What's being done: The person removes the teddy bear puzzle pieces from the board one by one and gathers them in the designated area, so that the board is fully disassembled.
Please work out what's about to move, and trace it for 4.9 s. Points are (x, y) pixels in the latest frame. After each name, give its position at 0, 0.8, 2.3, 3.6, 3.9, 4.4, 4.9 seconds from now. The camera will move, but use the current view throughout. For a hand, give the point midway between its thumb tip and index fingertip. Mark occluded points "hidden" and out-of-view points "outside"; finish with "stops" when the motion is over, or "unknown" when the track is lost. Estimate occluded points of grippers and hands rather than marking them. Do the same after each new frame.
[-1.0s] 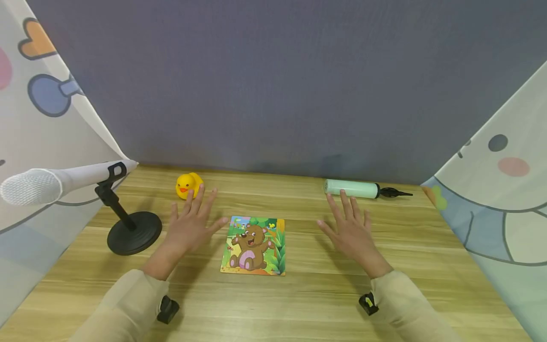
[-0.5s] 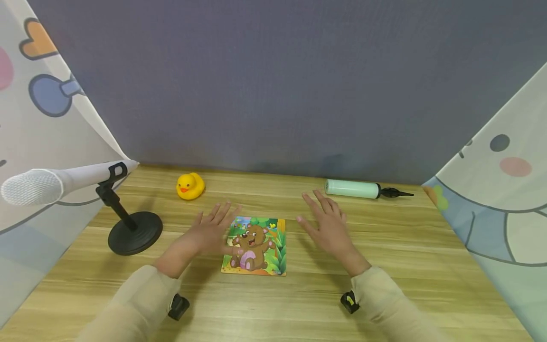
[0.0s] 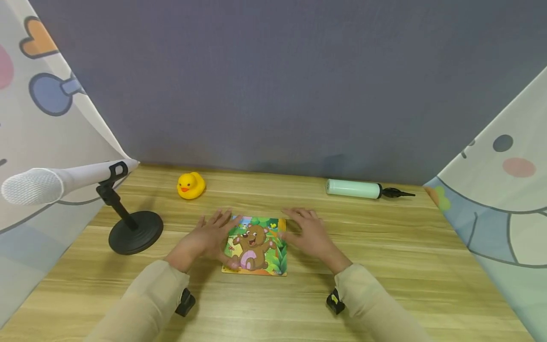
puzzle piece with yellow flower and orange corner: (276, 225) (276, 225) (275, 225) (314, 225) (319, 227) (326, 228) (328, 228)
right hand: (280, 225) (276, 234) (278, 233) (319, 228) (325, 229) (331, 232) (333, 232)

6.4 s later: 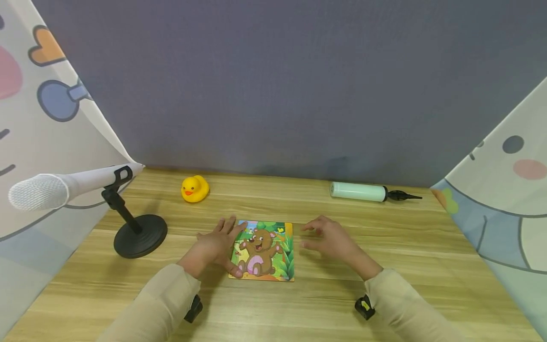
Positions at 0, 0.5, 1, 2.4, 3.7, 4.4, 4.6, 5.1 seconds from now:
puzzle piece with bear paw and leaves: (282, 249) (282, 249) (281, 249) (281, 248) (280, 245) (281, 241) (287, 238) (313, 234)
right hand: (301, 241) (285, 253) (284, 257) (285, 258) (282, 251) (286, 247) (293, 244) (317, 238)

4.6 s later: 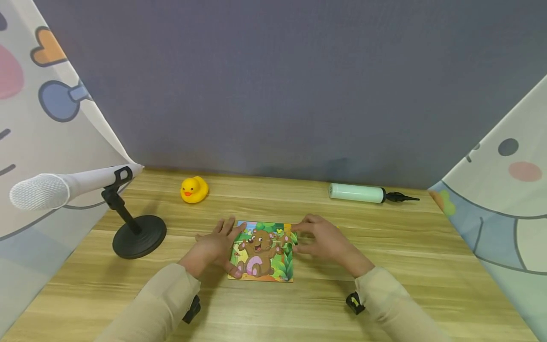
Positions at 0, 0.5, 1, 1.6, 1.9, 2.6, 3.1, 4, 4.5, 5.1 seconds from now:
puzzle piece with bear paw and leaves: (286, 238) (311, 235) (337, 232) (355, 234) stops
right hand: (292, 244) (316, 238) (345, 235) (362, 239) (365, 239) (367, 242) (348, 234) (296, 254) (283, 270) (282, 275)

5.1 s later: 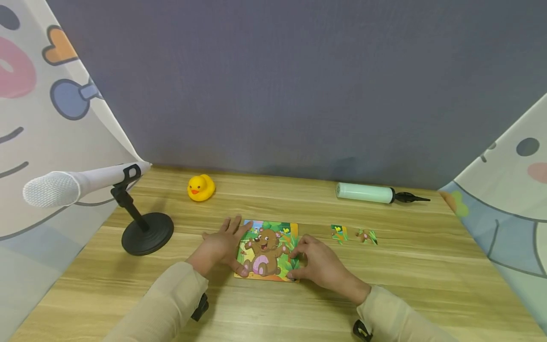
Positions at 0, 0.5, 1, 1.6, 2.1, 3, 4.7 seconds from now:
corner puzzle piece with green leaves: (289, 268) (289, 268) (288, 268) (289, 267) (289, 266) (288, 258) (342, 240)
right hand: (289, 275) (289, 275) (289, 278) (289, 277) (292, 275) (291, 263) (348, 246)

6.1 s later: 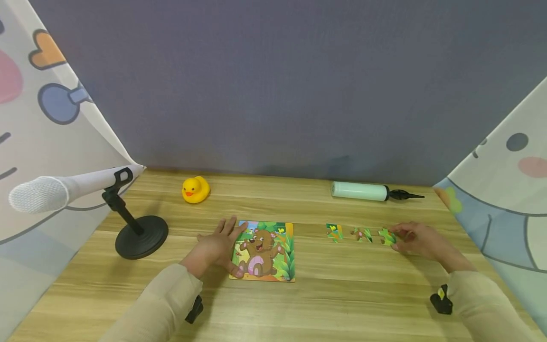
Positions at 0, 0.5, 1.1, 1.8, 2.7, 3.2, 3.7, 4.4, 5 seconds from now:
right hand: (397, 244) (396, 243) (369, 236) (324, 232) (274, 239) (271, 243) (268, 239) (267, 239) (271, 240)

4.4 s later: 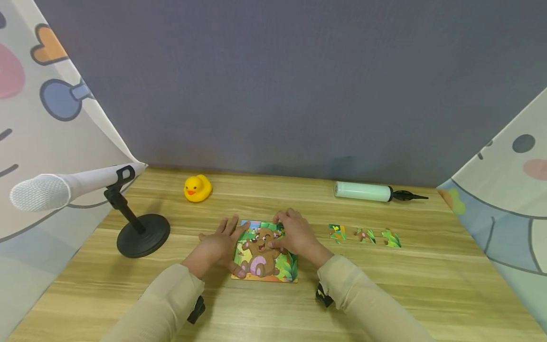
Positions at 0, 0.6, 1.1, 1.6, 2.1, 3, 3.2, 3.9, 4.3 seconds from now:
puzzle piece with top of bear's head: (268, 230) (269, 229) (272, 226) (273, 226) (277, 225) (311, 239) (320, 243) (342, 258) (343, 259)
right hand: (269, 239) (274, 240) (276, 230) (276, 231) (278, 231) (317, 243) (325, 248) (349, 264) (348, 266)

